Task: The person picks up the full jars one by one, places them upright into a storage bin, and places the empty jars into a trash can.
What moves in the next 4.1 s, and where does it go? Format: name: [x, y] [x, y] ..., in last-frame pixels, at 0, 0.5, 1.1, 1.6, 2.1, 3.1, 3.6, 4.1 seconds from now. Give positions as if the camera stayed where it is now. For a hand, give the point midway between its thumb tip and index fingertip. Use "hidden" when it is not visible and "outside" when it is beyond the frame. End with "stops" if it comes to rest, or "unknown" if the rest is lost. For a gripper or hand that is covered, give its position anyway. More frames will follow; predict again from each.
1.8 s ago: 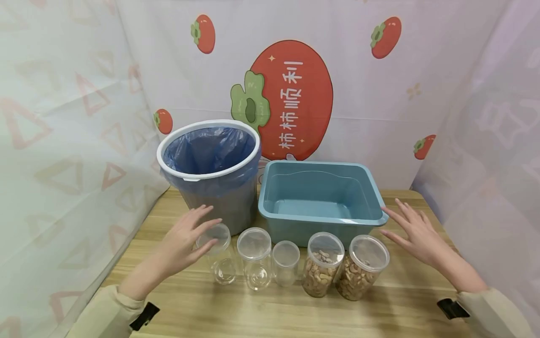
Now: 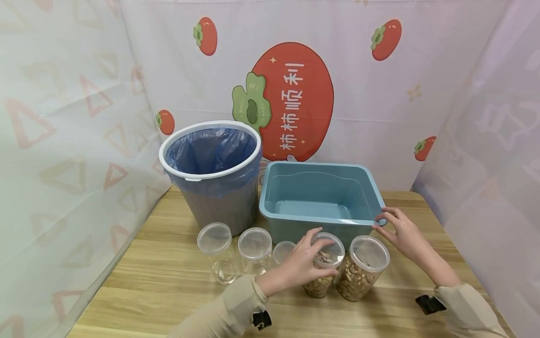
clear lidded jar of nuts: [322, 267] [323, 267] [322, 241] [320, 204] [308, 177] [294, 190] [291, 199] [289, 199]
left hand: [338, 259] [336, 256] [335, 219] [333, 168] [318, 146] [306, 173] [300, 190] [298, 187]

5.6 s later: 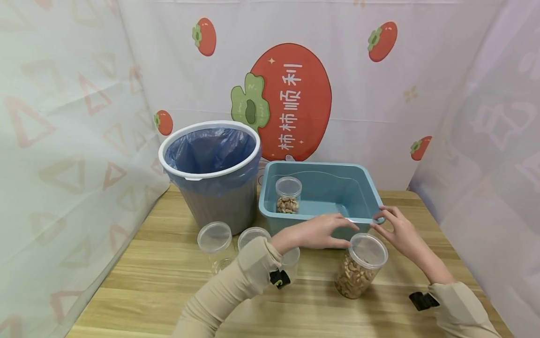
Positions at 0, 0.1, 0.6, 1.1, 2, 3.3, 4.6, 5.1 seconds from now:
clear lidded jar of nuts: [360, 267] [360, 267] [360, 267] [360, 266] [345, 246] [340, 178] [331, 194] [329, 201]
left hand: [356, 240] [359, 243] [370, 257] [373, 259] [355, 227] [348, 149] [339, 181] [336, 193]

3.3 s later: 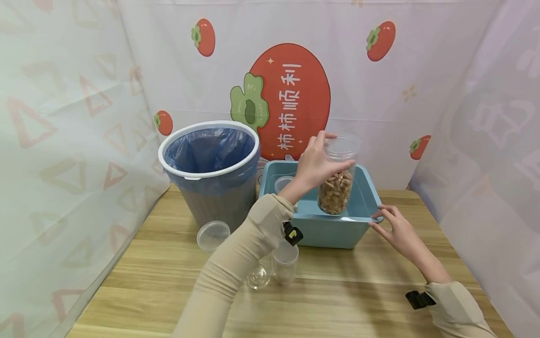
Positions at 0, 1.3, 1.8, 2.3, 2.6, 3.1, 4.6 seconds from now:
clear lidded jar of nuts: [337, 177] [329, 193] [328, 200] [324, 203] [323, 203] [319, 201] [319, 201]
left hand: [345, 148] [337, 181] [335, 193] [332, 196] [331, 194] [321, 178] [202, 174]
right hand: [374, 224] [374, 224] [374, 225] [374, 224] [372, 222] [348, 223] [283, 254]

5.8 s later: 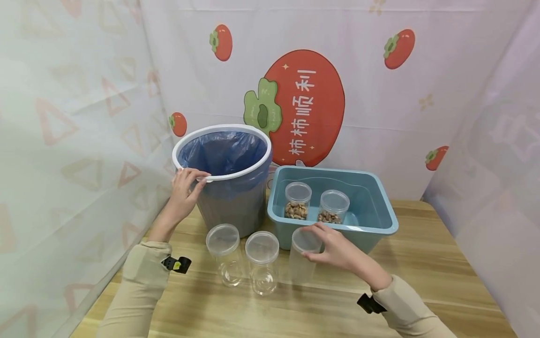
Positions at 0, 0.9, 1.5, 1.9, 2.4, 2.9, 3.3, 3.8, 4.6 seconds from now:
small empty frosted jar: [304, 255] [304, 210] [284, 169] [268, 149] [252, 142] [247, 151] hidden hidden hidden
right hand: [302, 244] [311, 195] [296, 152] [282, 133] [258, 126] [247, 135] [247, 156] [251, 186] [255, 231]

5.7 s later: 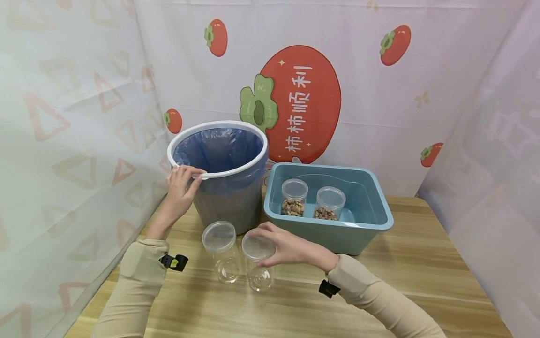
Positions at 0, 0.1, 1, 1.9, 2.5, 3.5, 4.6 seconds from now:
empty clear lidded jar: [260, 260] [260, 260] [264, 232] [272, 199] [272, 165] [251, 139] hidden
right hand: [252, 253] [253, 252] [261, 218] [284, 181] [304, 144] [267, 119] [247, 159]

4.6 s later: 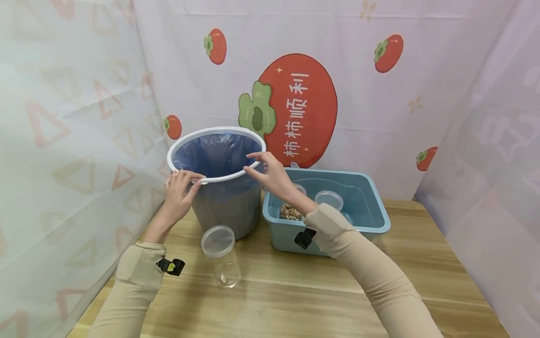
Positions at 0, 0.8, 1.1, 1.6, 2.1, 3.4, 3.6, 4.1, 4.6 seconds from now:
empty clear lidded jar: [222, 256] [222, 256] [222, 256] [222, 256] [222, 256] [223, 256] [224, 255] [232, 246] [240, 235]
right hand: [245, 162] [240, 194] [237, 207] [230, 226] [224, 238] [216, 248] [218, 247] [229, 235] [239, 220]

